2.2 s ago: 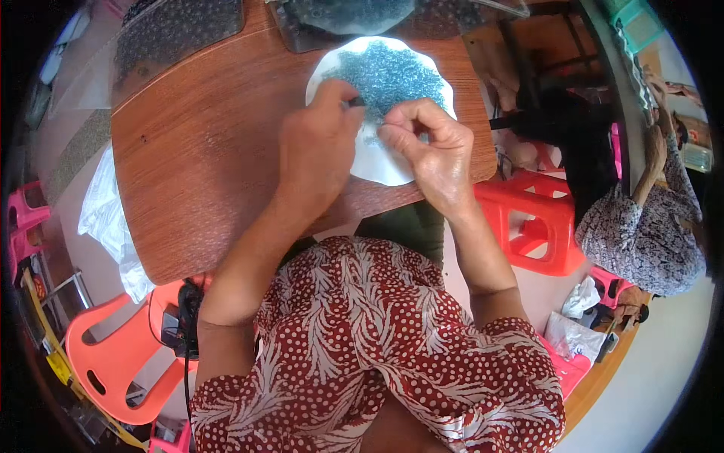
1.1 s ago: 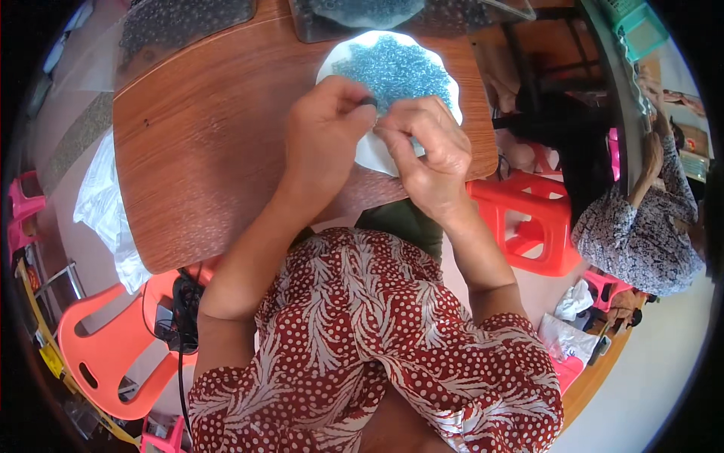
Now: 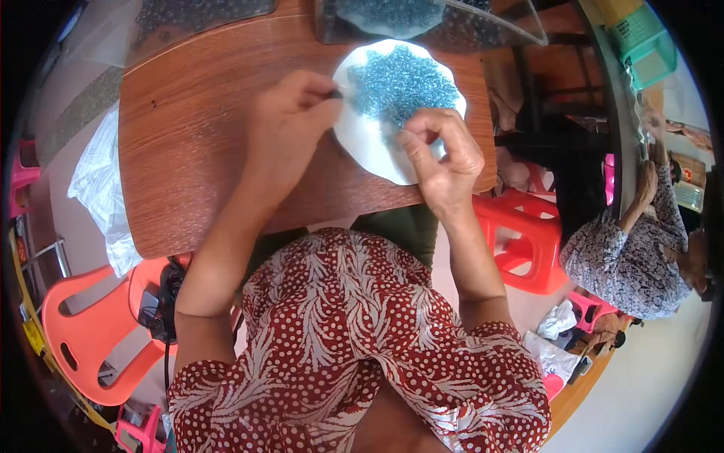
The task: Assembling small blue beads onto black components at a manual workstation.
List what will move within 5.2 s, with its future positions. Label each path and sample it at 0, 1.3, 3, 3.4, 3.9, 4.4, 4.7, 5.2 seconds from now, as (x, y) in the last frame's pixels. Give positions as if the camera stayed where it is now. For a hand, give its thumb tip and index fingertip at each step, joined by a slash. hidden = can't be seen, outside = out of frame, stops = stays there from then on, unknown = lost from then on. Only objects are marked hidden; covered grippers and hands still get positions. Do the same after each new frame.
black round socket component: (335, 94) (350, 119) (393, 109) (397, 119) (397, 135) (405, 146) stops
small black plug: hidden hidden hidden hidden (433, 141) (416, 151) stops
left hand: (336, 107)/(334, 96) (341, 124)/(348, 109) (382, 110)/(401, 113) (389, 118)/(406, 111) (385, 138)/(395, 125) (400, 152)/(404, 134) (400, 155)/(403, 136) (402, 158)/(404, 136)
right hand: (409, 134)/(415, 131) (388, 141)/(393, 129) (393, 156)/(382, 136) (387, 164)/(385, 147) (432, 152)/(442, 135) (416, 163)/(429, 146) stops

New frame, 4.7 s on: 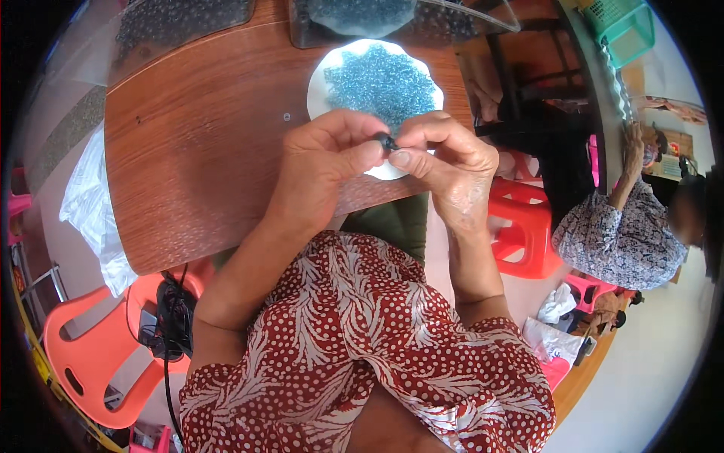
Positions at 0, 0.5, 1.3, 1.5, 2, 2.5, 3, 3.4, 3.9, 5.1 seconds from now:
black round socket component: (382, 142) (384, 144) (383, 149) (386, 153) (357, 125) (313, 85) hidden hidden hidden hidden
black round socket component: hidden hidden hidden hidden hidden hidden hidden hidden (337, 30) (301, 133)
left hand: (379, 149)/(380, 131) (381, 152)/(381, 130) (379, 153)/(381, 141) (380, 153)/(385, 148) (390, 173)/(391, 173) (299, 84)/(300, 59) unknown
right hand: (396, 157)/(404, 141) (398, 154)/(403, 137) (400, 151)/(394, 133) (400, 158)/(379, 133) (393, 182)/(386, 161) (406, 112)/(397, 71) outside outside (354, 43)/(336, 8) (320, 141)/(303, 120)

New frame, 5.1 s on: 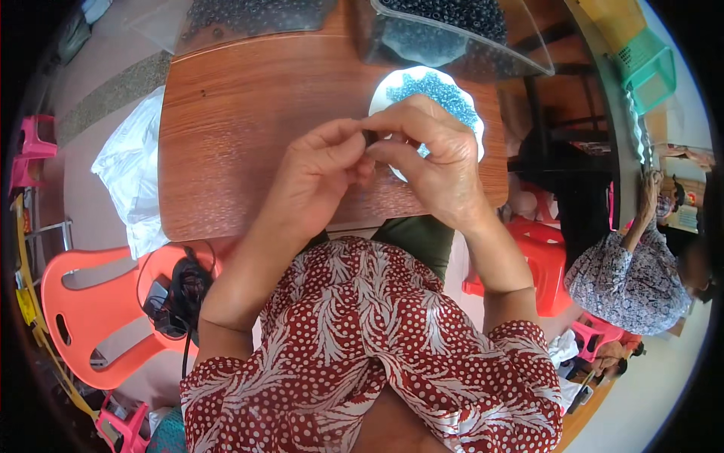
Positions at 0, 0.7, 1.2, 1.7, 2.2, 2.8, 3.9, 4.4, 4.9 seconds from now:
small blue bead: hidden hidden hidden hidden hidden (379, 113) (358, 114) stops
black round socket component: (369, 137) (303, 133) (361, 139) (382, 141) (390, 160) (384, 109) (361, 102) stops
left hand: (355, 134)/(375, 131) (293, 134)/(307, 133) (347, 139)/(359, 129) (376, 144)/(380, 131) (388, 162)/(391, 149) (377, 112)/(390, 106) (354, 102)/(365, 97) (354, 101)/(363, 101) (354, 101)/(367, 97)
right hand: (384, 148)/(374, 126) (361, 124)/(346, 116) (378, 141)/(380, 133) (401, 146)/(404, 138) (406, 162)/(413, 152) (476, 136)/(475, 128) (387, 10)/(376, 5) (361, 18)/(360, 19) (378, 15)/(378, 18)

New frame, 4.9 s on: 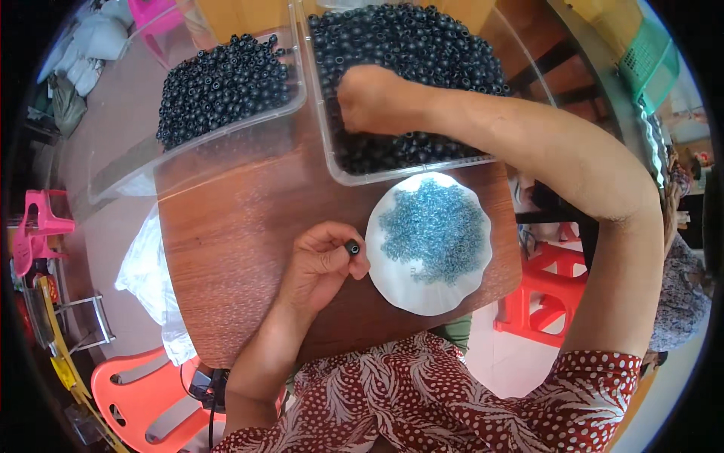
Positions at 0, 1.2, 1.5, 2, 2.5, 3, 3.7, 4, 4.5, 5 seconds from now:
small blue bead: (354, 249) (380, 300) (399, 309) (417, 307) hidden hidden hidden hidden hidden hidden
black round socket component: (352, 247) (378, 301) (396, 309) (414, 306) (421, 298) (421, 306) (421, 314) (423, 323) (346, 286) (207, 201)
small black plug: hidden hidden (450, 314) (436, 312) (433, 313) (429, 311) (428, 315) hidden hidden hidden
left hand: (341, 254)/(355, 237) (364, 305)/(379, 291) (383, 314)/(398, 299) (401, 313)/(414, 293) (408, 304)/(420, 287) (412, 313)/(420, 294) (415, 315)/(420, 297) (419, 324)/(423, 308) (422, 338)/(425, 329) (218, 217)/(214, 189)
right hand: (351, 111)/(352, 114) (448, 312)/(444, 292) (448, 323)/(450, 305) (442, 317)/(442, 302) (438, 317)/(442, 307) (433, 316)/(436, 304) (429, 326)/(423, 303) (431, 335)/(418, 313) (423, 341)/(422, 336) (423, 273)/(425, 269)

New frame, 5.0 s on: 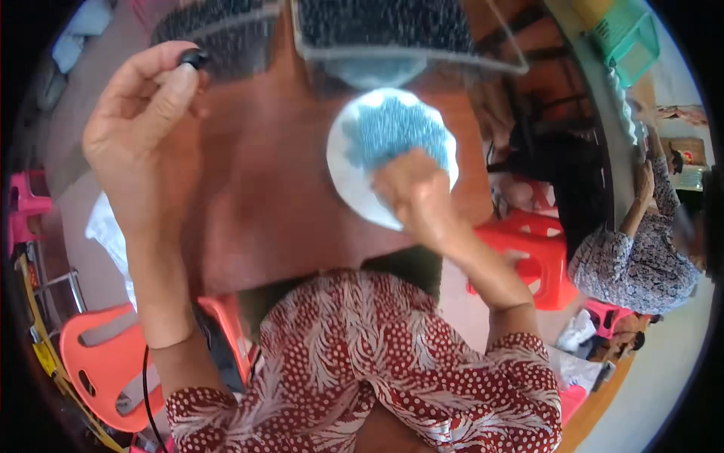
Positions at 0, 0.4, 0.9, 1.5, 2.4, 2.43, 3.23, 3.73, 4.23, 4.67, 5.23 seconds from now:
black round socket component: hidden hidden hidden hidden (366, 193) (369, 196) (383, 214) (366, 189) (328, 150) (332, 150) (323, 149)
left hand: (198, 69)/(200, 52) (198, 13)/(194, 0) (317, 20)/(321, 21) (336, 4)/outside (355, 198)/(366, 173) (358, 202)/(369, 177) (377, 223)/(379, 199) (364, 196)/(372, 186) (321, 153)/(332, 149) (323, 151)/(333, 147) (316, 149)/(327, 141)
right hand: (388, 186)/(389, 180) (381, 199)/(377, 192) (392, 183)/(401, 170) (423, 185)/(429, 171) (410, 210)/(420, 201) (410, 210)/(418, 202) (394, 221)/(407, 208) (398, 178)/(403, 154) (321, 33)/(311, 24) (306, 42)/(311, 36) (396, 14)/(382, 5)

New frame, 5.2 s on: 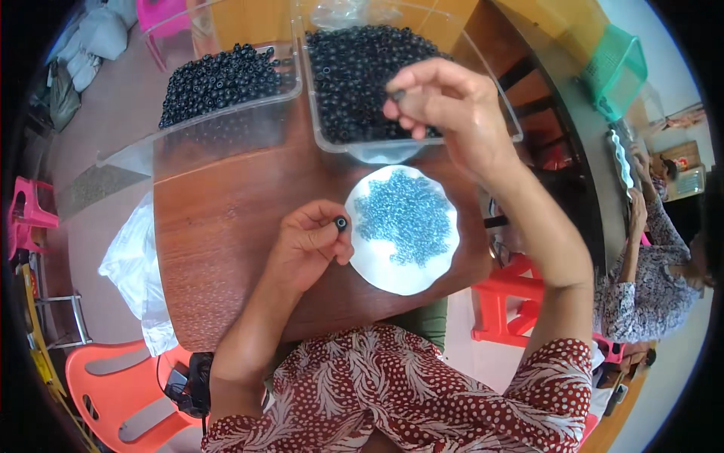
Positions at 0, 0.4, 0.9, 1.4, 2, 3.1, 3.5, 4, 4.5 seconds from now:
black round socket component: (340, 223) (350, 225) (362, 253) (384, 259) (392, 266) (388, 264) (342, 240) (269, 199) hidden
small black plug: (397, 96) (420, 194) (410, 239) (403, 261) (402, 270) (395, 265) hidden hidden hidden
left hand: (334, 225)/(343, 215) (342, 226)/(354, 217) (355, 259)/(364, 244) (374, 263)/(381, 251) (392, 274)/(391, 259) (384, 266)/(389, 259) (385, 290)/(382, 283) (272, 205)/(271, 186) (208, 72)/(192, 41)
right hand: (408, 101)/(395, 89) (434, 197)/(419, 183) (422, 241)/(407, 230) (413, 266)/(408, 250) (408, 272)/(407, 258) (398, 272)/(384, 250) (385, 291)/(385, 283) (397, 228)/(393, 207) (373, 217)/(365, 214)

